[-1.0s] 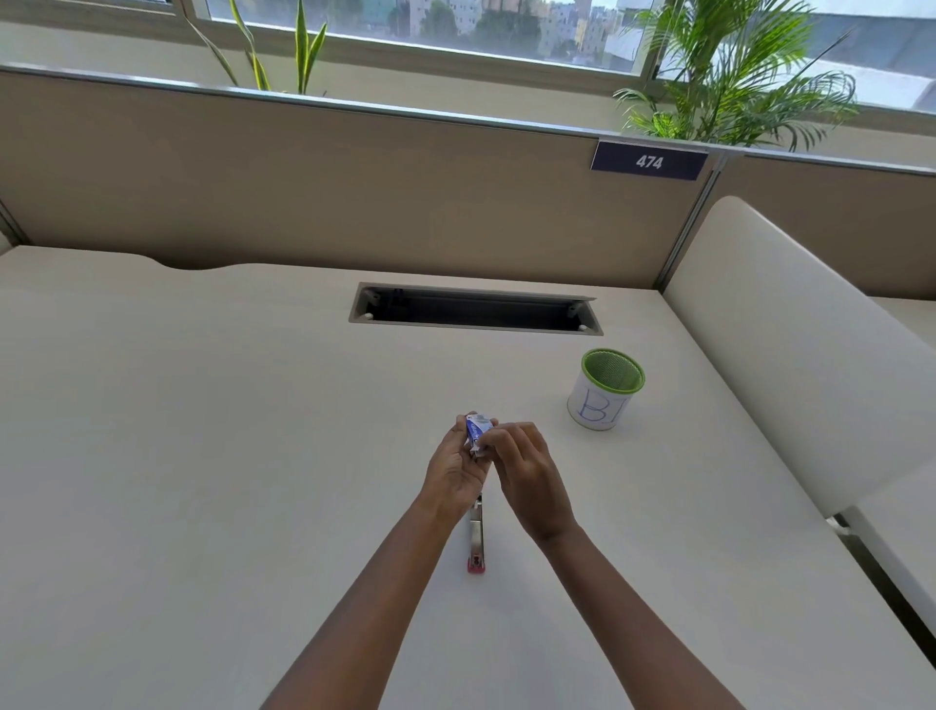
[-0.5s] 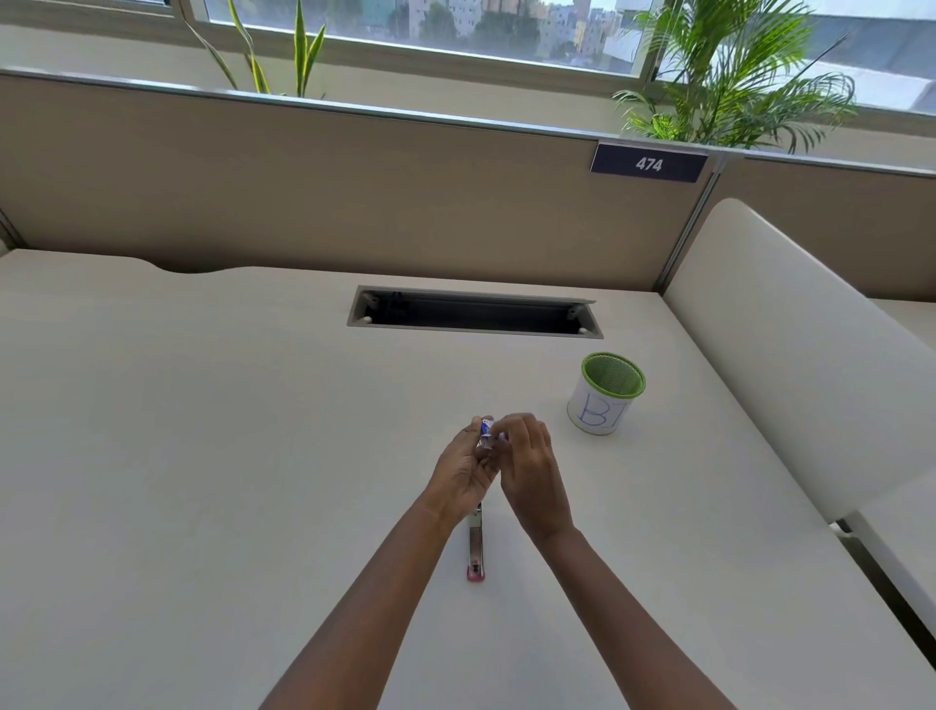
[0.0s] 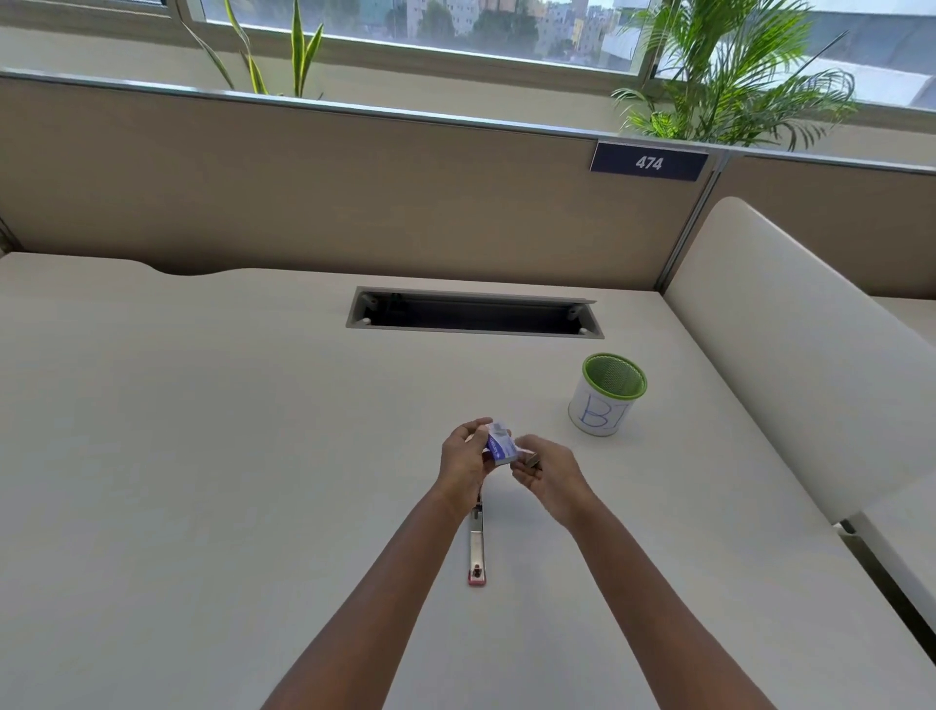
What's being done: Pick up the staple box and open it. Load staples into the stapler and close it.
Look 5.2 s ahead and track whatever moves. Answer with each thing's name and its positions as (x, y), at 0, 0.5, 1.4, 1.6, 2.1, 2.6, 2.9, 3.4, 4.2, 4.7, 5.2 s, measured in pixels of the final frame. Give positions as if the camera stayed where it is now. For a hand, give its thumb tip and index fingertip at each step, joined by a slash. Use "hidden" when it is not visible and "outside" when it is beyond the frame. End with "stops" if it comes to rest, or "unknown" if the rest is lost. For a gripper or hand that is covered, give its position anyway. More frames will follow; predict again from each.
small blue and white staple box: (502, 444) (590, 459) (601, 471) stops
strip of metal staples: hidden (471, 437) (492, 476) (486, 486) (488, 490) (500, 473) (484, 462) (486, 461) (489, 469) (491, 473) (495, 474)
left hand: (485, 430)/(496, 426) (460, 446)/(477, 434) (452, 485)/(456, 471) (450, 496)/(459, 476) (459, 482)/(474, 488) (465, 476)/(483, 475) (469, 474)/(488, 479) (472, 477)/(491, 476) (472, 481)/(492, 484) stops
right hand: (516, 444)/(512, 448) (588, 462)/(590, 474) (469, 475)/(479, 475) (467, 491)/(471, 488) (478, 498)/(472, 495) (498, 470)/(487, 456) (483, 468)/(474, 460) (488, 467)/(479, 453) (481, 477)/(483, 469) (483, 486)/(482, 478) (481, 487)/(481, 479)

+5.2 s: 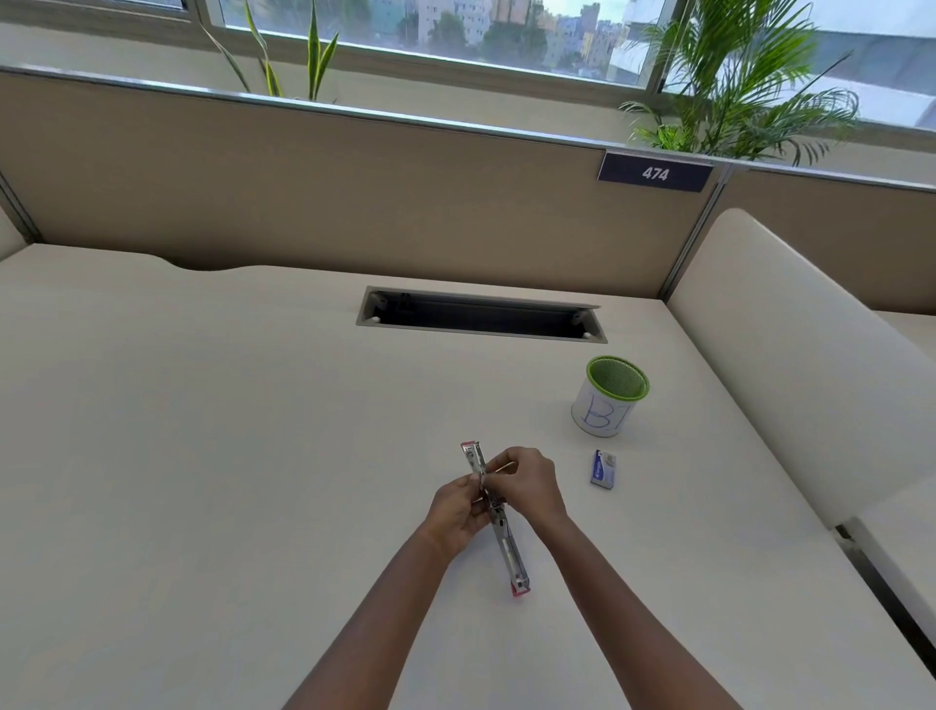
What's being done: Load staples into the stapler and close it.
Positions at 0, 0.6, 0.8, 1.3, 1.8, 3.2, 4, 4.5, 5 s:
red and silver stapler: (497, 517) (500, 512) (500, 512) (497, 508) (486, 494) (495, 471) (493, 471) (496, 473) (492, 448)
left hand: (482, 479)/(499, 478) (492, 477)/(503, 478) (490, 480)/(503, 482) (492, 475)/(502, 474) (472, 465)/(487, 463) (483, 450)/(494, 455) (486, 444)/(493, 439) (465, 443)/(469, 441) (449, 466)/(432, 431)
right hand: (487, 480)/(486, 473) (497, 459)/(496, 478) (495, 454)/(485, 439) (486, 470)/(485, 452) (500, 492)/(490, 448) (492, 467)/(489, 451) (491, 462)/(486, 454) (486, 483)/(496, 476) (482, 456)/(505, 446)

